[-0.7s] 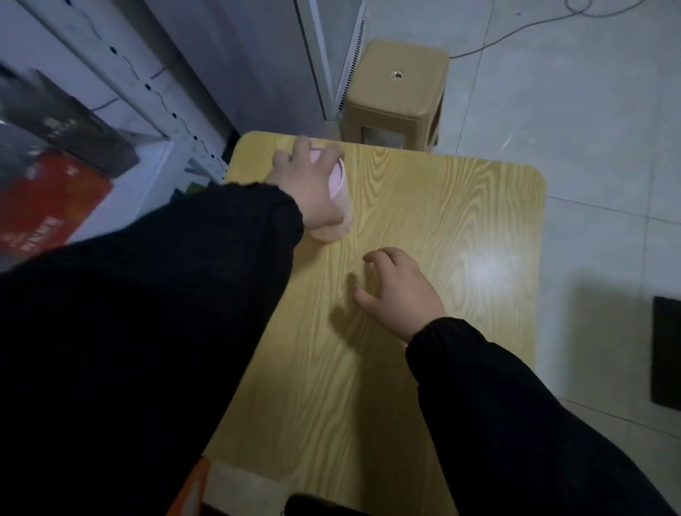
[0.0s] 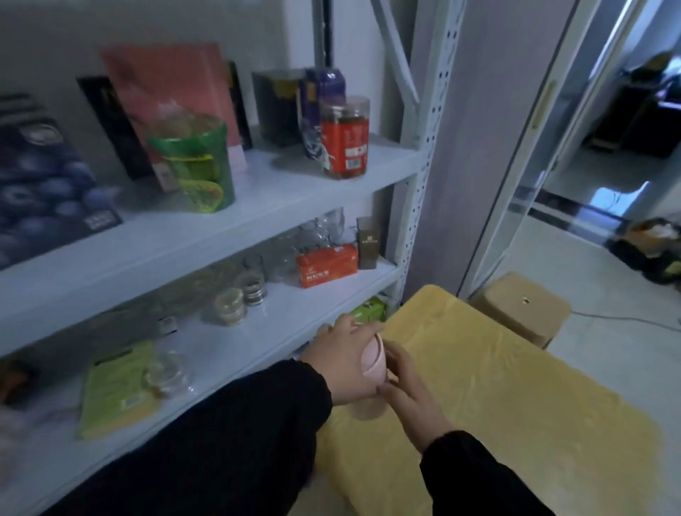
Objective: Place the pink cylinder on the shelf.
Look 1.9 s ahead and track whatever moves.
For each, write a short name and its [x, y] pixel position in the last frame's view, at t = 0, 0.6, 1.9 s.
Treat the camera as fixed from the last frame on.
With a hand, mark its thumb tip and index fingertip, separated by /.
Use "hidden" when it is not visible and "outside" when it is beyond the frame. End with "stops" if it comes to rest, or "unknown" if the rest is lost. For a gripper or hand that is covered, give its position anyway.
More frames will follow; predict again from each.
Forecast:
pink cylindrical container: [370, 375] [281, 239] [272, 131]
left hand: [380, 384]/[385, 321] [185, 275]/[180, 226] [177, 297]/[155, 242]
right hand: [371, 378]/[377, 342] [245, 273]/[296, 218] [258, 177]/[292, 157]

